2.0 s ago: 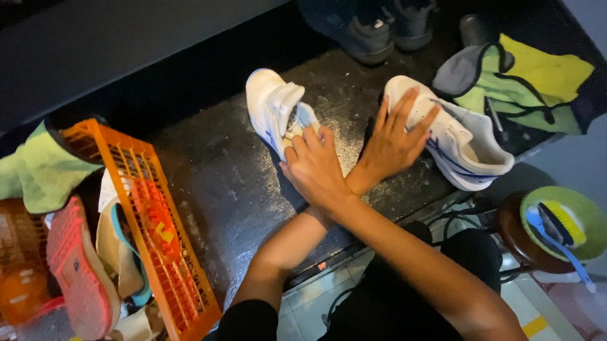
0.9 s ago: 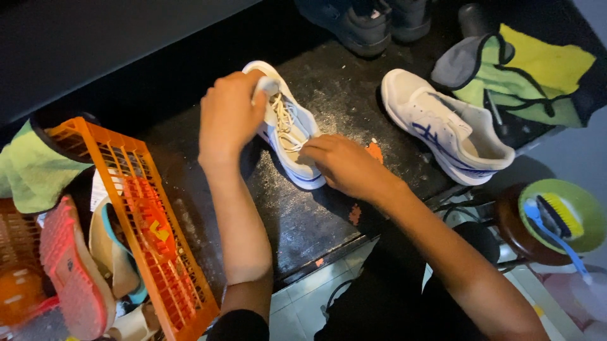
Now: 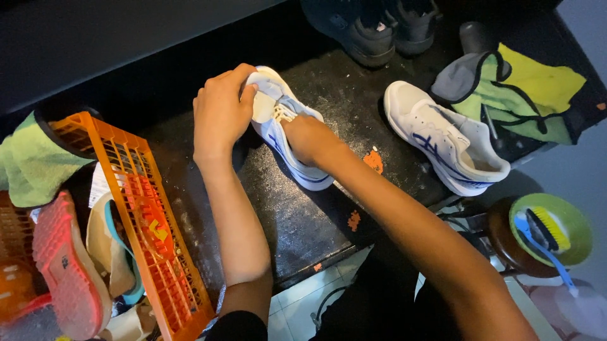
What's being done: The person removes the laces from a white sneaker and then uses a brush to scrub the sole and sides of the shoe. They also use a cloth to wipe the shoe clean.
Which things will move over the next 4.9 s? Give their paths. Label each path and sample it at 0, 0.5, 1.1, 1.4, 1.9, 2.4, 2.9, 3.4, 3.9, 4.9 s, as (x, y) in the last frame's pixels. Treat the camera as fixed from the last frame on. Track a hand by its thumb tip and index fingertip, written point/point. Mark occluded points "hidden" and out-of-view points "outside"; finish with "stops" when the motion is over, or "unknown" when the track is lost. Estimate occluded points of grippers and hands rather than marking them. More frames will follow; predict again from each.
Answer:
white sneaker with blue stripes: (285, 131) (292, 131) (303, 125) (306, 127) (303, 125) (297, 129) (303, 126) (313, 124) (313, 122) (298, 124)
bundle of white shoelaces: (285, 114) (372, 82) (477, 151) (473, 151) (476, 148) (468, 148) (478, 149) (495, 144) (477, 137) (471, 142)
left hand: (252, 87)/(256, 79) (259, 88)/(261, 76) (265, 85)/(270, 75) (266, 85)/(270, 76) (267, 85)/(271, 75) (267, 87)/(270, 77) (272, 86)/(276, 76) (275, 83)/(279, 76) stops
right hand: (295, 138)/(289, 134) (394, 97)/(395, 94) (477, 156)/(476, 145) (473, 163)/(474, 157) (495, 158)/(485, 149) (484, 151)/(470, 152) (503, 166)/(508, 150) (511, 165)/(517, 160) (479, 165)/(469, 160) (487, 206)/(473, 162)

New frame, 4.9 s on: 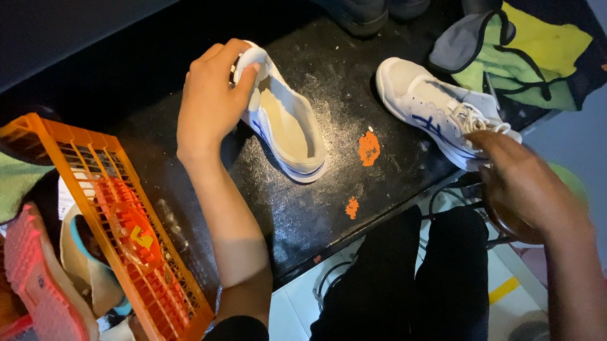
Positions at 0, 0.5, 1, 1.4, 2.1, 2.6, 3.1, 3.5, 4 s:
white sneaker with blue stripes: (279, 116) (283, 114) (287, 111) (286, 109) (288, 109) (285, 110) (288, 109) (280, 112) (262, 118)
white sneaker with blue stripes: (439, 114) (439, 114) (439, 114) (439, 114) (439, 114) (416, 112) (401, 112) (383, 109) (300, 47)
bundle of white shoelaces: (478, 123) (478, 119) (473, 116) (483, 118) (307, 38) stops
left hand: (250, 67)/(255, 54) (254, 69)/(257, 57) (258, 63)/(259, 56) (258, 63)/(259, 54) (259, 62)/(260, 53) (259, 63)/(260, 55) (259, 62)/(260, 55) (251, 67)/(253, 57) (222, 80)/(230, 68)
right hand: (488, 186)/(473, 140) (493, 129)/(497, 111) (479, 129)/(486, 125) (484, 144)/(491, 109) (476, 162)/(527, 108) (425, 168)/(457, 145) (400, 169)/(420, 158) (392, 162)/(436, 138) (309, 98)/(348, 83)

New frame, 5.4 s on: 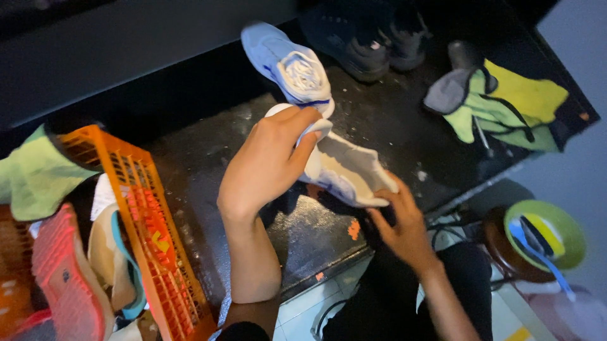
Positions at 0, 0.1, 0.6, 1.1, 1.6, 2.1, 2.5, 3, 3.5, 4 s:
white sneaker with blue stripes: (334, 163) (365, 165) (403, 153) (423, 157) (417, 161) (406, 158) stops
left hand: (314, 133)/(326, 125) (346, 133)/(359, 126) (364, 121)/(369, 115) (403, 148)/(416, 123) (415, 146)/(404, 144) (407, 141)/(399, 139) stops
right hand: (371, 209)/(374, 194) (399, 209)/(406, 193) (465, 197)/(468, 184) (473, 190)/(477, 162) (479, 185)/(485, 158) (551, 225)/(557, 217) (529, 220)/(549, 233) (532, 228)/(548, 210) (550, 240)/(563, 226) (543, 228)/(552, 220)

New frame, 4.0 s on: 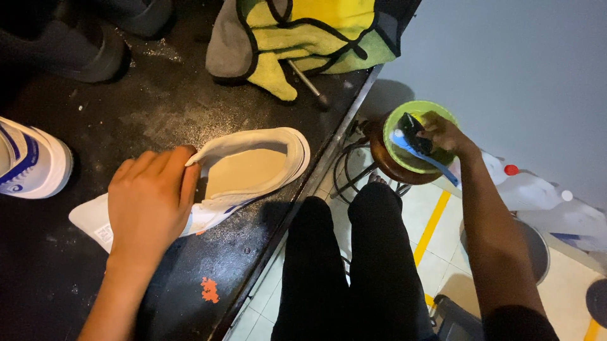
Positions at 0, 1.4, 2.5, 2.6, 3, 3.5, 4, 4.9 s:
white sneaker with blue stripes: (207, 186) (198, 200) (202, 199) (200, 202) (141, 207) (45, 168) (109, 209) (140, 209)
black scrub brush with yellow bristles: (414, 132) (423, 127) (428, 135) (428, 138) (444, 136) (437, 151) (427, 141) (433, 146)
left hand: (198, 162)/(187, 166) (189, 175)/(190, 150) (226, 231)/(219, 212) (224, 235)/(213, 214) (139, 253)/(137, 204) outside/(16, 155) outside/(118, 165) (56, 202)/(141, 171)
right hand: (418, 134)/(423, 119) (437, 118)/(435, 130) (434, 134)/(424, 141) (433, 136)/(429, 143) (439, 140)/(441, 138) (435, 147)/(437, 154) (427, 134)/(428, 145) (435, 149)/(436, 144)

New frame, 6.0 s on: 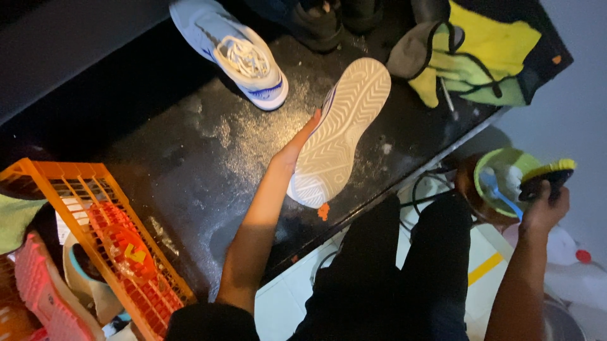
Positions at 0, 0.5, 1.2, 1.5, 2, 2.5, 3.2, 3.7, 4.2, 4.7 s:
white sneaker with blue stripes: (339, 133) (339, 134) (339, 133) (329, 138) (316, 152) (316, 147) (314, 133) (312, 134) (315, 130) (315, 130)
black scrub brush with yellow bristles: (546, 178) (550, 182) (410, 144) (359, 135) (354, 137) (351, 147) (330, 131) (328, 124) (316, 147) (322, 138)
left hand: (316, 110)/(331, 110) (319, 108)/(338, 108) (319, 108)/(342, 116) (327, 110)/(333, 101) (322, 129)/(313, 105) (331, 98)/(334, 86) (323, 83)/(334, 73) (319, 83)/(332, 73) stops
right hand: (546, 183)/(548, 187) (544, 189)/(546, 191) (428, 146)/(427, 146) (372, 130)/(370, 136) (367, 128)/(364, 135) (348, 144)/(361, 125) (322, 146)/(327, 127) (322, 135)/(328, 114) (310, 163)/(316, 143) (318, 148)/(325, 129)

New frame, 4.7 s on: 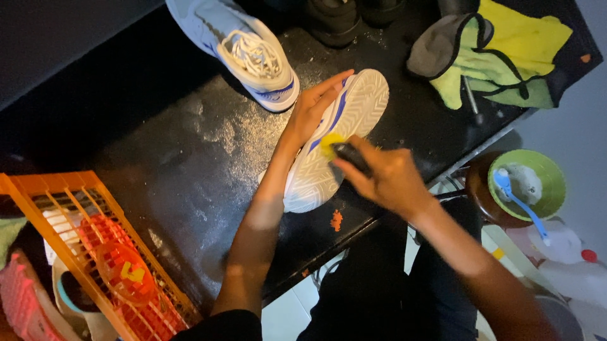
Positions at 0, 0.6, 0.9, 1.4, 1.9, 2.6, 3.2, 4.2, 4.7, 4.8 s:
black scrub brush with yellow bristles: (343, 152) (371, 112) (337, 153) (343, 169) (347, 147) (397, 80) (363, 106) (357, 133) (357, 119) (332, 176)
right hand: (339, 163)/(347, 142) (363, 113)/(375, 105) (332, 167)/(343, 150) (340, 180)/(346, 165) (338, 157)/(349, 143) (393, 73)/(408, 77) (351, 111)/(367, 100) (346, 144)/(355, 131) (349, 134)/(352, 117) (319, 196)/(333, 186)

